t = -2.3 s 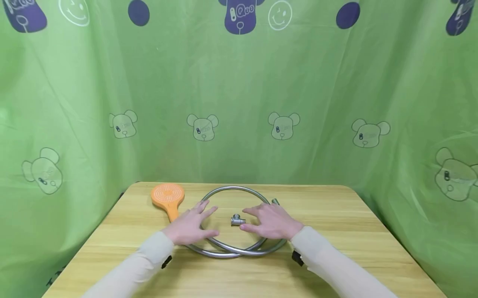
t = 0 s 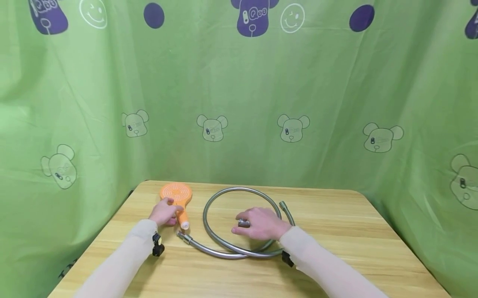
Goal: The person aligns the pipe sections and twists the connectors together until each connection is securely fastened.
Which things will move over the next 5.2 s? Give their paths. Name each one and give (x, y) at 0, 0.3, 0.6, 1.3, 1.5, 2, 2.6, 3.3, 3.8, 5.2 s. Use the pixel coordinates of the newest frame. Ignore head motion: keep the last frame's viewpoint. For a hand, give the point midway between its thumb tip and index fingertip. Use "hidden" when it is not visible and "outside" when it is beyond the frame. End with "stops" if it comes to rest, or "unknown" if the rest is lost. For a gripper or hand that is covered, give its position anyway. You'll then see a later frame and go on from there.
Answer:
orange shower head: (178, 199) (178, 199) (178, 199) (178, 198) (178, 198) (177, 196) (176, 196) (176, 196) (174, 196) (166, 191)
right hand: (246, 223) (245, 223) (244, 224) (243, 225) (241, 224) (236, 226) (225, 230) (212, 235) (206, 240) (210, 249)

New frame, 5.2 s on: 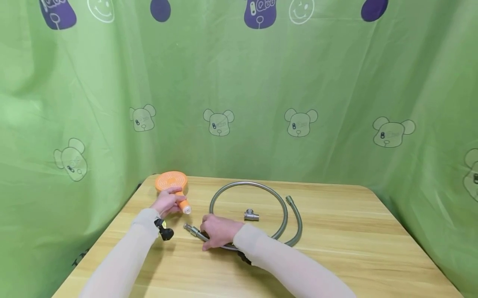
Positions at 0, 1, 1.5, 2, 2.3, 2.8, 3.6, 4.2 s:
orange shower head: (173, 185) (166, 186) (161, 183) (153, 182) stops
left hand: (197, 193) (191, 194) (189, 191) (183, 189) stops
right hand: (217, 243) (219, 234) (219, 232) (215, 226) (214, 224) (208, 216) (205, 212) (202, 205)

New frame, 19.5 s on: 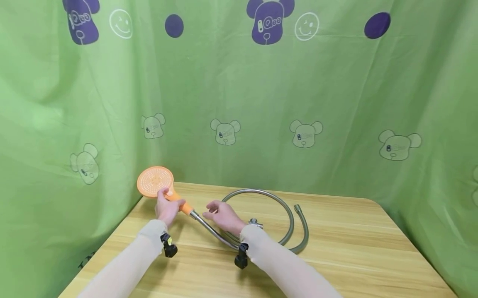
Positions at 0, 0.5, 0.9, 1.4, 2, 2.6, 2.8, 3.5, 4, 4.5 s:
orange shower head: (158, 185) (157, 191) (159, 194) (161, 198) (163, 199) stops
left hand: (189, 194) (189, 197) (189, 200) (190, 204) (191, 205) (191, 206) (192, 206) (193, 204) (211, 202) (227, 204)
right hand: (217, 210) (233, 211) (244, 211) (256, 213) (258, 215) (258, 214) (261, 214) (269, 213) (280, 212) (288, 211)

